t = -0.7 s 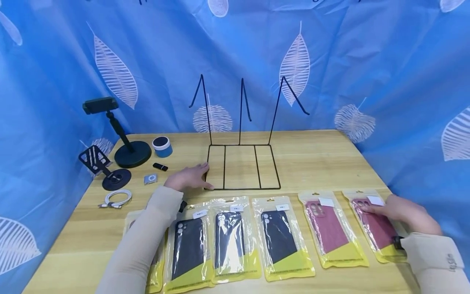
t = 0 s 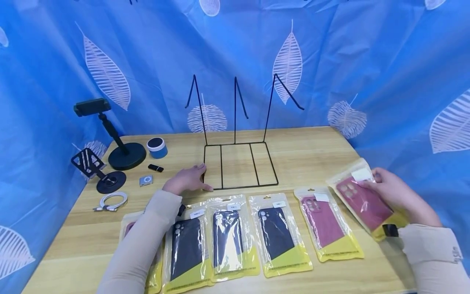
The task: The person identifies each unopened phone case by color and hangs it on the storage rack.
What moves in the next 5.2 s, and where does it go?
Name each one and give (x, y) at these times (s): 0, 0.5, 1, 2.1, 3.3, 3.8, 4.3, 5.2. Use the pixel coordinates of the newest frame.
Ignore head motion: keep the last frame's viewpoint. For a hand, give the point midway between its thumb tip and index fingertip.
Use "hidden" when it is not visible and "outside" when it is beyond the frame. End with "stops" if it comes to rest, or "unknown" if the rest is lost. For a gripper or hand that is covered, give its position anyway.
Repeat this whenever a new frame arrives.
pink phone case in yellow package: (365, 201) (308, 145) (297, 139) (271, 106) (265, 100) stops
pink phone case in yellow package: (326, 223) (326, 223) (326, 223) (326, 223) (326, 223) (324, 224) (316, 198) (290, 142)
right hand: (365, 182) (318, 131) (307, 122) (285, 94) (323, 186) (326, 191) (330, 164) (318, 105)

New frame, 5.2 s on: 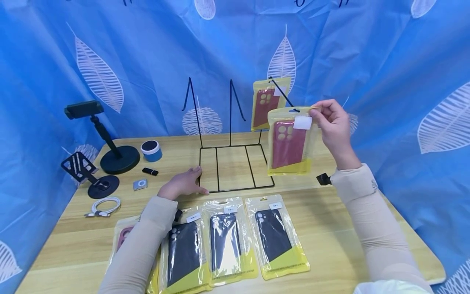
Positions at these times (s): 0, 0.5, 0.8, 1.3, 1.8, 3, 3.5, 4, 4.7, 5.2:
pink phone case in yellow package: (290, 143) (282, 132) (280, 126) (273, 114) (268, 109) stops
black phone case in yellow package: (275, 235) (275, 235) (275, 235) (275, 235) (275, 235) (275, 235) (276, 240) (280, 187) (289, 141) (263, 151)
right hand: (314, 107) (304, 99) (300, 92) (293, 84) (290, 81) (275, 206) (280, 204) (296, 160) (314, 109) (283, 116)

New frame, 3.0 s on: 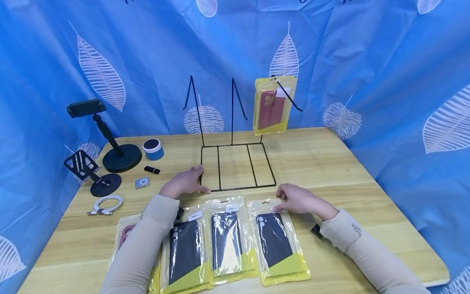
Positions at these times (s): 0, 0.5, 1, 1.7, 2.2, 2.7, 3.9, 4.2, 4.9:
black phone case in yellow package: (277, 240) (277, 240) (281, 187) (290, 141) (264, 151) (246, 145) (233, 109) stops
right hand: (276, 205) (281, 203) (298, 159) (317, 107) (285, 115) (262, 113) (243, 81) (243, 81) (256, 134)

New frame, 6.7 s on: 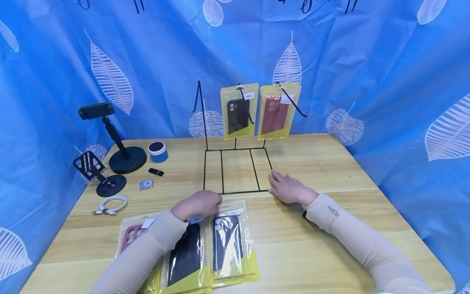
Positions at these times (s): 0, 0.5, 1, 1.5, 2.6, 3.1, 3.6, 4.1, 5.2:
black phone case in yellow package: (231, 242) (233, 236) (248, 194) (254, 161) (247, 137) (243, 123) (242, 118) stops
left hand: (215, 211) (224, 202) (239, 171) (241, 134) (237, 110) (233, 95) (231, 90) (226, 98) (180, 218)

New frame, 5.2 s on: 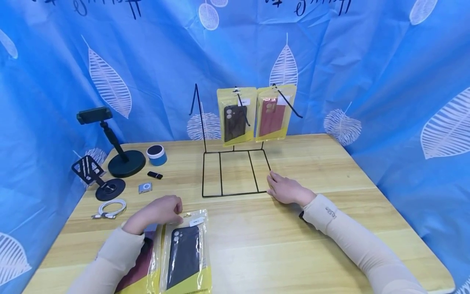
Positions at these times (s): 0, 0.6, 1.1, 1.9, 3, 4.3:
black phone case in yellow package: (185, 253) (186, 251) (194, 242) (201, 159) (197, 133) (200, 112)
left hand: (179, 220) (182, 218) (194, 204) (185, 144) (186, 106) (189, 88)

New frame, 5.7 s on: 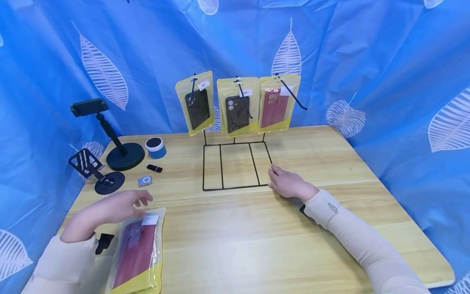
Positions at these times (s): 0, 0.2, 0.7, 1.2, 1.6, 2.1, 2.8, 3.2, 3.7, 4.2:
pink phone case in yellow package: (137, 252) (137, 252) (134, 254) (134, 257) (132, 261) (143, 254) (175, 166) (189, 138) (195, 130) (200, 126)
left hand: (147, 209) (142, 222) (138, 225) (135, 226) (137, 227) (142, 217) (162, 149) (171, 120) (180, 108) (185, 105)

